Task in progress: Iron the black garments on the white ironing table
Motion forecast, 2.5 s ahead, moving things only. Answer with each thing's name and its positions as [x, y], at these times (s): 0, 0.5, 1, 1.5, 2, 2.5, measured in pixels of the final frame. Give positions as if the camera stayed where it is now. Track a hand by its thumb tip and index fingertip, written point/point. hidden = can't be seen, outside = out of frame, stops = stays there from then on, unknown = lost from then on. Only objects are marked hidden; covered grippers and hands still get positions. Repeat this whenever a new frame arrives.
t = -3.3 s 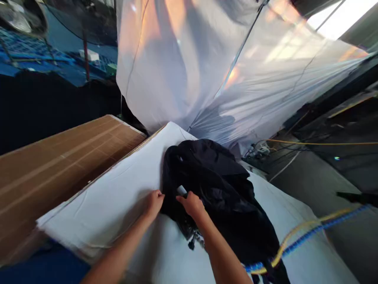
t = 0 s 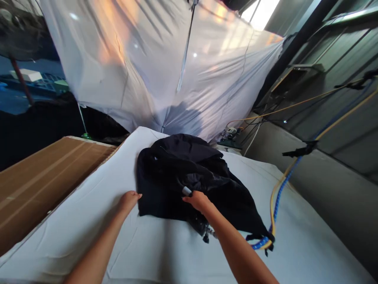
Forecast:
black steam iron: [195, 211] [232, 226] [275, 231] [257, 228] [233, 222] [273, 212]
black garment: [194, 183] [196, 186] [196, 186] [196, 186] [196, 186] [199, 190]
left hand: [141, 194]/[138, 200] [183, 199]/[185, 200] [205, 215]/[205, 206] [197, 212]/[196, 202] [173, 208]/[175, 203] [206, 182]/[207, 175]
right hand: [184, 198]/[191, 198] [222, 219]/[224, 214] [270, 227]/[267, 221] [253, 227]/[250, 219] [223, 220]/[222, 213] [267, 198]/[270, 200]

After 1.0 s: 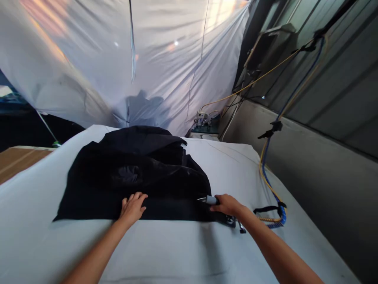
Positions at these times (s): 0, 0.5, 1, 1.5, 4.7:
black steam iron: [219, 213] [197, 213] [164, 211] [226, 194] [231, 194]
black garment: [139, 177] [139, 177] [139, 177] [137, 180] [128, 208]
left hand: [142, 207]/[147, 197] [133, 204]/[137, 194] [103, 203]/[109, 198] [139, 170]/[144, 163] unknown
right hand: [212, 210]/[215, 204] [189, 212]/[194, 205] [148, 210]/[158, 202] [220, 179]/[226, 180] [185, 195]/[182, 191]

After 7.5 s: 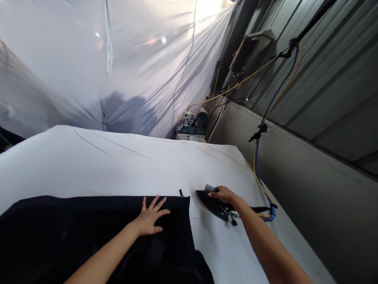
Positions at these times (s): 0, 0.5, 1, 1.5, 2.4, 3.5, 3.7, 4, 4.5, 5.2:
black steam iron: [216, 204] [191, 209] [175, 203] [148, 199] [92, 194] [36, 201] [36, 196] [32, 201] [39, 191] [17, 197]
black garment: [103, 241] [103, 241] [103, 241] [103, 241] hidden [65, 245] [62, 245] [57, 244] [52, 240] [38, 242]
left hand: [158, 232]/[169, 214] [159, 232]/[166, 201] [113, 197]/[120, 194] [90, 196]/[92, 195] unknown
right hand: [210, 196]/[214, 196] [181, 206]/[190, 201] [168, 202]/[176, 195] [136, 199]/[150, 192] [71, 195]/[97, 187] [5, 208]/[47, 194] [7, 202]/[48, 191] [4, 207]/[43, 195] [12, 191]/[48, 185] outside/[27, 191]

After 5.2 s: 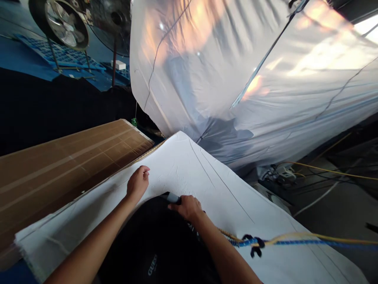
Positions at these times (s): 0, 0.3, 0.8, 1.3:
black steam iron: [181, 211] [180, 206] [202, 208] [200, 220]
black garment: [162, 246] [162, 246] [162, 246] [170, 250]
left hand: [146, 172]/[149, 170] [148, 173]/[152, 171] [148, 177]/[151, 175] [164, 193]/[159, 190]
right hand: [170, 205]/[179, 204] [168, 196]/[179, 197] [195, 199]/[203, 199] [191, 217]/[198, 212]

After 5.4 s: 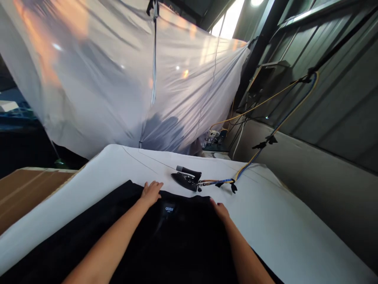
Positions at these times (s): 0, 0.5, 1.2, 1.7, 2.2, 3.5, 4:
black steam iron: [187, 178] [187, 178] [187, 178] [187, 178] [187, 178] [213, 204] [209, 206]
black garment: [151, 241] [155, 240] [168, 229] [165, 229] [165, 229] [158, 232] [153, 233]
left hand: [156, 195]/[161, 186] [162, 209]/[161, 209] [179, 195]/[180, 195] [196, 211]/[197, 201] [201, 221]/[198, 202] [177, 194]/[174, 195] [170, 192]/[167, 192]
right hand: [208, 201]/[213, 205] [210, 210]/[211, 212] [214, 203]/[214, 200] [207, 212]/[209, 201] [208, 214]/[213, 200] [203, 193]/[209, 195] [201, 199]/[205, 197]

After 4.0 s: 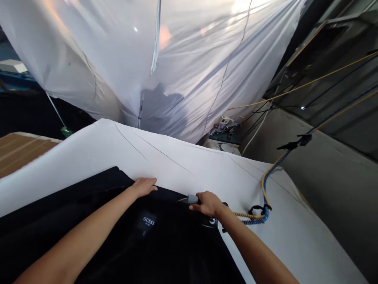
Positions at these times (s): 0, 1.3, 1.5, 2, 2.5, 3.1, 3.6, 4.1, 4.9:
black steam iron: [200, 212] [197, 204] [194, 207] [177, 200] [178, 195] [160, 196] [153, 187] [140, 190] [132, 182]
black garment: [124, 235] [120, 239] [120, 239] [112, 235] [102, 238] [102, 234] [98, 236] [87, 242] [82, 235]
left hand: [157, 187]/[154, 186] [160, 214]/[159, 189] [158, 217]/[156, 188] [114, 169]/[106, 167] [97, 176]/[100, 179] [97, 176]/[97, 180] [96, 175]/[97, 179] [97, 174]/[97, 180] [94, 175]/[97, 176]
right hand: [191, 206]/[198, 202] [185, 195]/[193, 195] [184, 201]/[191, 197] [166, 197]/[174, 191] [163, 188]/[172, 186] [145, 197]/[157, 190] [134, 181]/[147, 180] [119, 191]/[135, 184] [108, 178]/[126, 174]

